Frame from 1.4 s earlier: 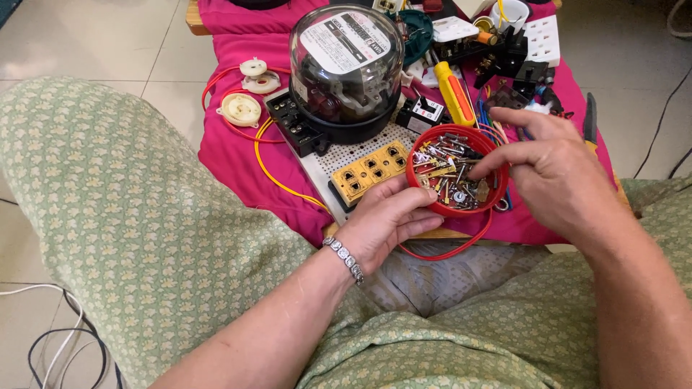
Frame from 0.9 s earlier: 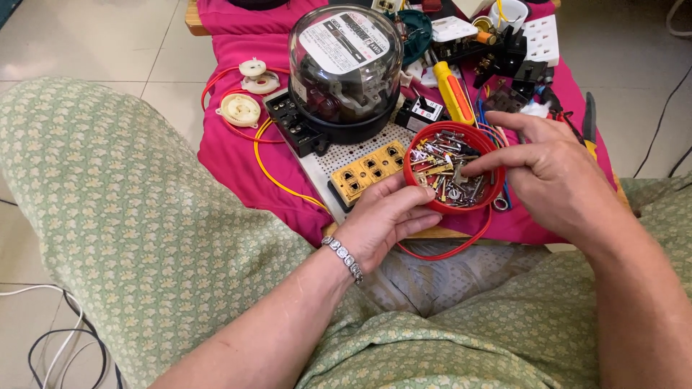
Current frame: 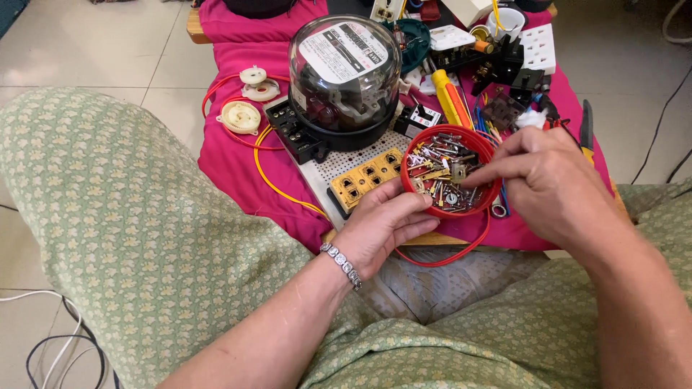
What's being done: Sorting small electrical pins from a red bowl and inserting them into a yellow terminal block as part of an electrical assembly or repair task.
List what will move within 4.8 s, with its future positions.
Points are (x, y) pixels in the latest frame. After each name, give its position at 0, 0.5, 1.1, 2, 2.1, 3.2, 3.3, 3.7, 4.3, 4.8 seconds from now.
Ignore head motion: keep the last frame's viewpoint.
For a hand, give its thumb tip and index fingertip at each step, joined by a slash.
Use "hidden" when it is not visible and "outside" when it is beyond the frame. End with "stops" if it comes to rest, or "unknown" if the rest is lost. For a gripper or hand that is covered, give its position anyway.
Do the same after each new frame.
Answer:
left hand: (423, 200)/(427, 186) (423, 200)/(428, 186) (424, 201)/(427, 186) (427, 206)/(431, 186) (428, 206)/(431, 189) (428, 205)/(434, 191) (428, 204)/(435, 190) (428, 204)/(433, 190) (431, 208)/(438, 192) (432, 212)/(435, 186)
right hand: (522, 175)/(472, 182) (500, 203)/(472, 203) (531, 183)/(491, 188) (491, 189)/(495, 182) (489, 192)/(494, 184) (469, 165)/(467, 163) (473, 168)/(470, 164) (469, 188)/(462, 177) (442, 194)/(437, 181) (477, 183)/(480, 173)

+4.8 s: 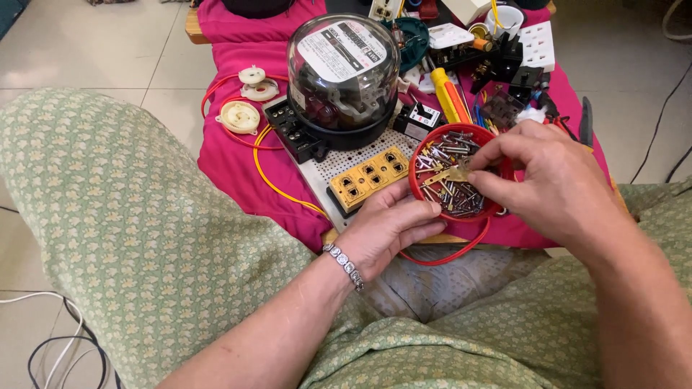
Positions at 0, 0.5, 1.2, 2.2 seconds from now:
red bowl of screws and pins: (460, 173) (464, 174) (464, 183) (466, 217)
small metal pin: hidden hidden (452, 173) (393, 159)
left hand: (433, 210)/(435, 184) (438, 210)/(445, 185) (436, 209)/(444, 195) (448, 235)/(447, 219)
right hand: (478, 180)/(480, 171) (452, 201)/(441, 188) (461, 176)/(457, 171) (401, 161)/(398, 155)

